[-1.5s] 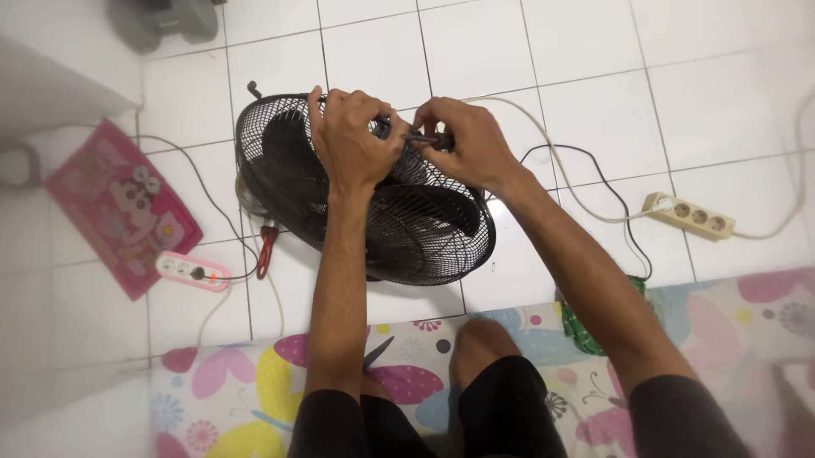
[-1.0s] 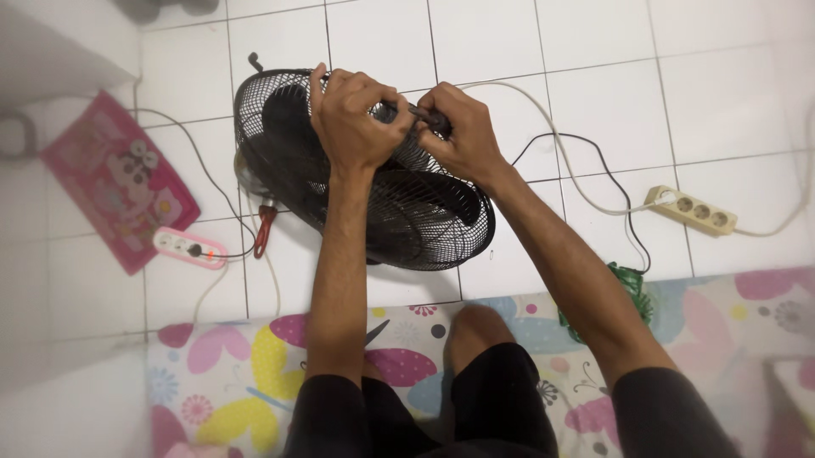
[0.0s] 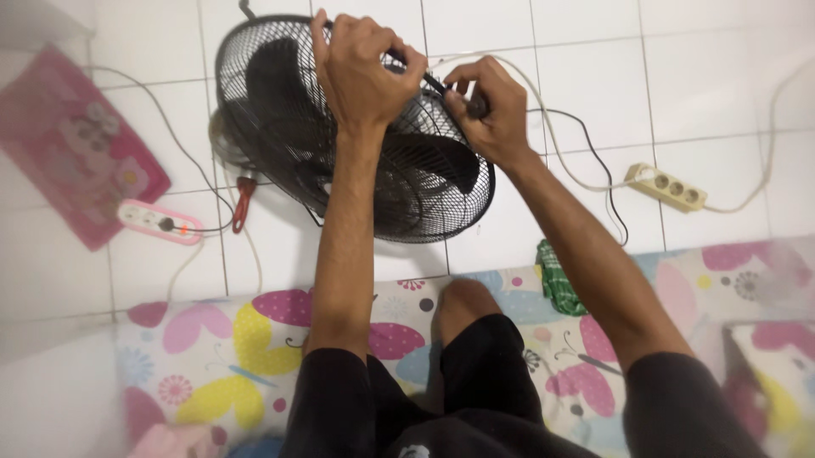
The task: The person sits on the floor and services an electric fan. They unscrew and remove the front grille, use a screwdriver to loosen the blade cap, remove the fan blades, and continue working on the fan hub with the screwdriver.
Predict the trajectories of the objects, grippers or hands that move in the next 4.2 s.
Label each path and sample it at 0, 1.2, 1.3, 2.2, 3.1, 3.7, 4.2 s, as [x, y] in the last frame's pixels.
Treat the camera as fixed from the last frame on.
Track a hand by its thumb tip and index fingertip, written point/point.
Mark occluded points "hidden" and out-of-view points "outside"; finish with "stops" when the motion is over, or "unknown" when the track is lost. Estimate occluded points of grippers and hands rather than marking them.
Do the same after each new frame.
black electric floor fan: [357, 134] [394, 117] [392, 115] [407, 113] [403, 121] [416, 133] [406, 137]
round wire front fan grille: [350, 153] [386, 141] [386, 142] [412, 126] [421, 127] [436, 130] [428, 135]
black-handled screwdriver: [472, 102] [518, 46] [528, 45] outside [567, 129] [361, 221] [342, 239]
left hand: [409, 42]/[398, 52] [231, 125]/[233, 103] [234, 168]/[240, 160] [279, 161]/[310, 153] [298, 189]/[311, 179] [303, 184]/[325, 176] [304, 177]/[335, 177]
right hand: [446, 93]/[452, 81] [488, 42]/[484, 21] [497, 33]/[488, 17] outside [554, 95]/[575, 75] [362, 230]/[347, 226] [322, 220]/[325, 213]

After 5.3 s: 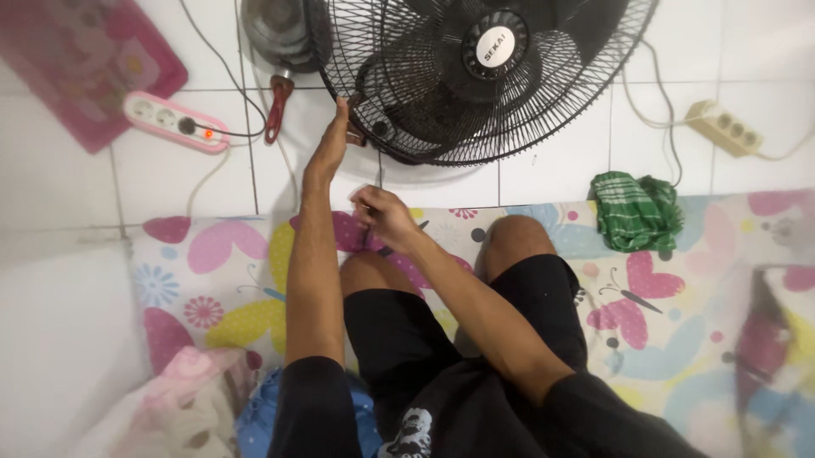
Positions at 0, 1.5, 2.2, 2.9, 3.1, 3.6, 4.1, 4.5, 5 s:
black electric floor fan: [469, 57] [438, 28] [446, 35] [444, 38] [444, 41] [444, 28] [444, 26] [447, 25] [451, 28]
round wire front fan grille: [493, 51] [407, 10] [412, 16] [413, 20] [413, 23] [412, 10] [415, 8] [418, 12] [424, 14]
black-handled screwdriver: [367, 211] [551, 39] [516, 97] [514, 98] [510, 104] [505, 116] [526, 159] [528, 169] [528, 169]
left hand: [343, 80]/[374, 82] [411, 104]/[352, 94] [434, 120]/[427, 68] [454, 112]/[456, 75] [457, 110]/[460, 74] [447, 112]/[452, 72] [439, 119]/[434, 78] [365, 90]/[357, 77] [312, 77]/[327, 103]
right hand: [355, 181]/[344, 193] [484, 24]/[530, 8] [471, 100]/[480, 93] [474, 97]/[475, 97] [473, 103]/[475, 104] [463, 115]/[471, 110] [516, 170]/[515, 157] [523, 169]/[538, 148] outside

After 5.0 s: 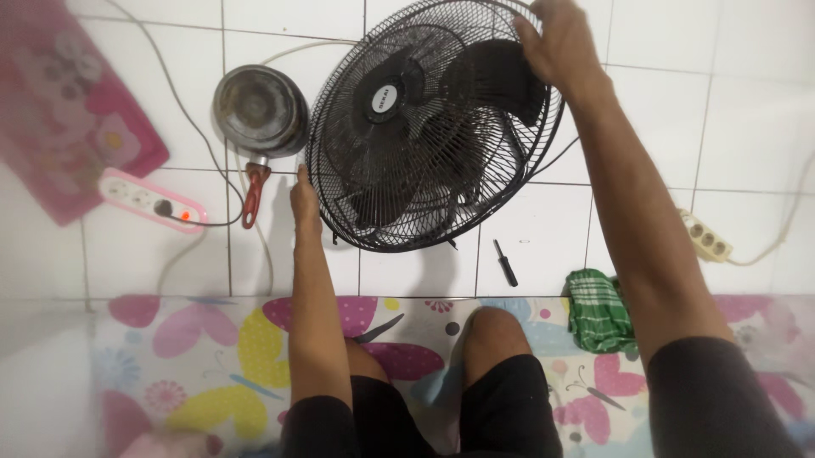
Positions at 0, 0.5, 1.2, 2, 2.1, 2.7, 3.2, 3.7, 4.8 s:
round wire front fan grille: [414, 114] [417, 115] [439, 100] [731, 78] [714, 86] [636, 101] [632, 96] [639, 99] [639, 99]
left hand: [299, 154]/[314, 171] [308, 160]/[328, 166] [267, 159]/[263, 152] [554, 23]/[547, 28] [553, 36]/[533, 35] [508, 76]/[509, 77] [503, 77]/[506, 85] [532, 135]/[520, 117] [322, 190]/[340, 200]
right hand: [508, 6]/[528, 9] [484, 25]/[538, 29] [637, 22]/[614, 38] [770, 205]/[742, 198] [752, 203]/[721, 197] [677, 181]/[661, 165] [651, 180]/[636, 167] [639, 184]/[644, 182] [535, 87]/[535, 108]

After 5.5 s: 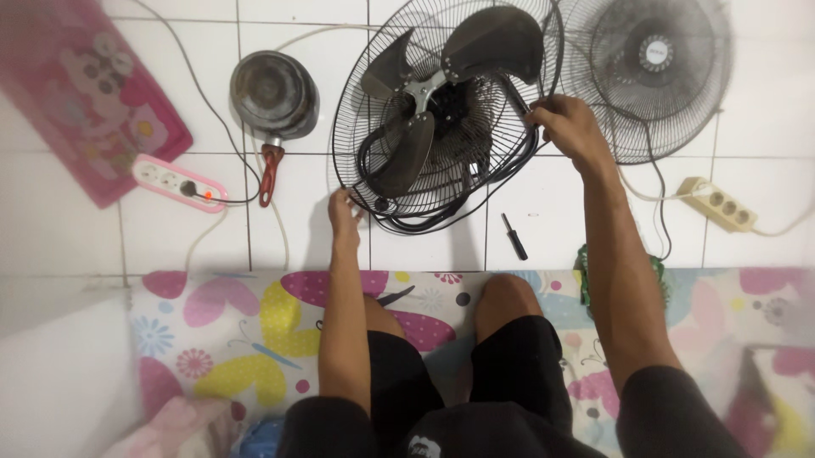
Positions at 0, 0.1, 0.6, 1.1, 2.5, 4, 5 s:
black electric floor fan: [446, 108] [445, 108] [450, 112] [467, 130] [453, 116] [472, 118] [462, 144]
black-handled screwdriver: [514, 238] [514, 238] [514, 238] [514, 238] [514, 238] [506, 238] [564, 191]
left hand: [346, 179]/[351, 172] [340, 172]/[340, 163] [344, 173]/[325, 147] [362, 199]/[324, 162] [346, 176]/[314, 141] [495, 171]/[484, 155] [384, 147]/[382, 156]
right hand: [534, 115]/[533, 116] [533, 118]/[531, 114] [550, 144]/[540, 130] [573, 202]/[566, 174] [548, 160]/[542, 143] [497, 242]/[504, 235] [524, 196]/[535, 200]

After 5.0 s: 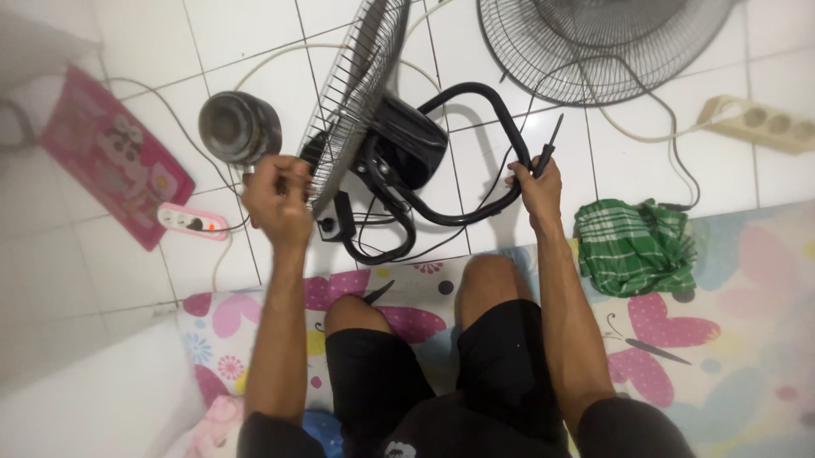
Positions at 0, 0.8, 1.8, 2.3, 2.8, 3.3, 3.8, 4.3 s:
black electric floor fan: [388, 134] [412, 144] [443, 147] [424, 145] [433, 162] [437, 175] [436, 171] [444, 180]
black-handled screwdriver: [546, 151] hidden [591, 40] [620, 93] [613, 131] [501, 161] [388, 191] [442, 203]
left hand: [301, 158]/[303, 167] [484, 225]/[471, 235] [318, 171]/[339, 171] [269, 173]/[290, 160] [254, 163]/[300, 166] [270, 172]/[317, 175] [281, 176]/[317, 177] [291, 182]/[325, 183]
right hand: [513, 164]/[528, 166] [509, 98]/[531, 31] [591, 60]/[614, 34] [600, 83]/[614, 88] [593, 116]/[603, 109] [492, 149]/[492, 138] [405, 187]/[405, 158] [474, 203]/[481, 194]

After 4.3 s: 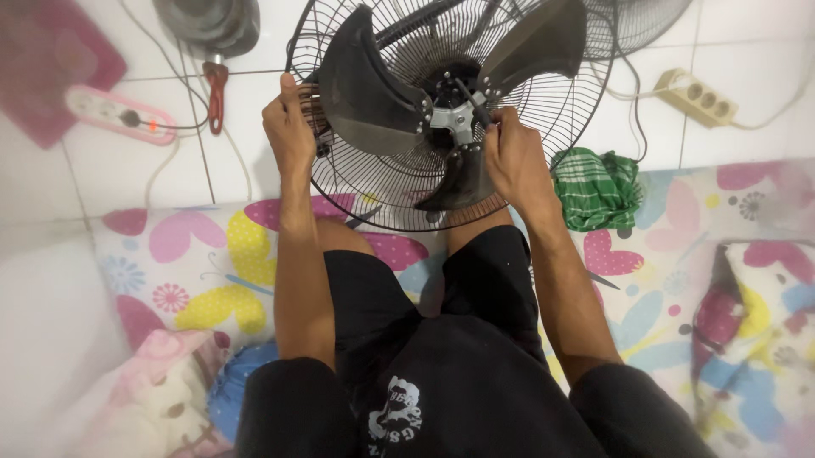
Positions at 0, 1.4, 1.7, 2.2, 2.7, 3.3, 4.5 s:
black electric floor fan: [448, 104] [419, 79] [416, 82] [408, 86] [404, 83] [403, 76] [411, 76]
black-handled screwdriver: [479, 109] [435, 77] [428, 69] outside outside outside outside
left hand: [285, 77]/[313, 92] [247, 59]/[286, 81] [246, 62]/[285, 85] [237, 62]/[269, 82] outside [375, 119]/[327, 129] [429, 123]/[373, 107]
right hand: [490, 124]/[494, 116] [431, 90]/[445, 88] [429, 86]/[441, 81] outside outside outside outside

